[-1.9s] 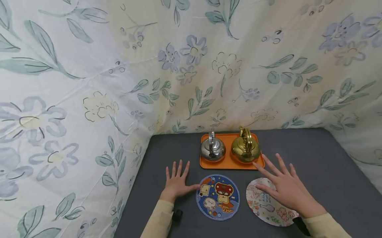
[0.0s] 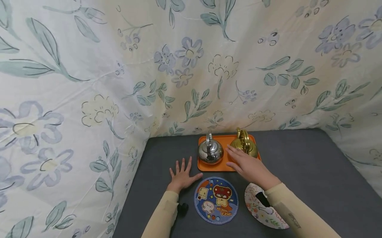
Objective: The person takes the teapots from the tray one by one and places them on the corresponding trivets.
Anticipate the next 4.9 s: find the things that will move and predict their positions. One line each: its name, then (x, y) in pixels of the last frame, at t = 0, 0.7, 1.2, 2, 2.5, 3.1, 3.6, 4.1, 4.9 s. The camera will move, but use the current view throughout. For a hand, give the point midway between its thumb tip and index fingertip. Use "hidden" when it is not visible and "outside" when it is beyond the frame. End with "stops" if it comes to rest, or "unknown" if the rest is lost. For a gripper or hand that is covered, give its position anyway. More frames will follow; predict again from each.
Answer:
right hand: (227, 157) (222, 148) (215, 141) (209, 142) (209, 145) (211, 144) (213, 145) (211, 147) (218, 144)

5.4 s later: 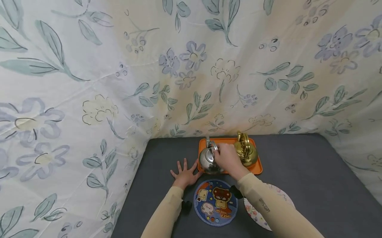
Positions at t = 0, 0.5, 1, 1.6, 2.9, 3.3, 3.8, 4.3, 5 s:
silver teapot: (211, 159) (211, 168) (212, 178) (211, 189) (211, 196) (211, 196) (211, 196) (215, 197) (215, 197)
right hand: (216, 153) (217, 163) (218, 173) (217, 184) (216, 189) (214, 189) (212, 187) (227, 165) (242, 145)

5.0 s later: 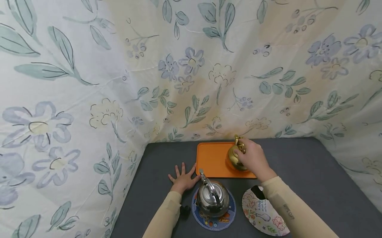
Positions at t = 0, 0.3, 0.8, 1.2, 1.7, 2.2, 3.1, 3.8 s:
right hand: (239, 145) (244, 139) (244, 145) (242, 151) (243, 150) (246, 146) (249, 148) unknown

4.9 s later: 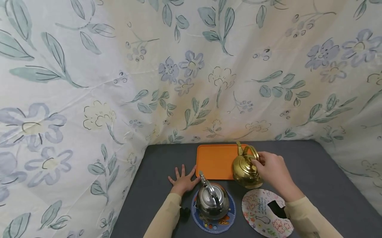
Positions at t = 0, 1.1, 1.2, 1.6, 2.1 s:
gold teapot: (248, 170) (258, 180) (260, 181) (262, 189) hidden
right hand: (256, 158) (268, 170) (269, 171) (273, 180) unknown

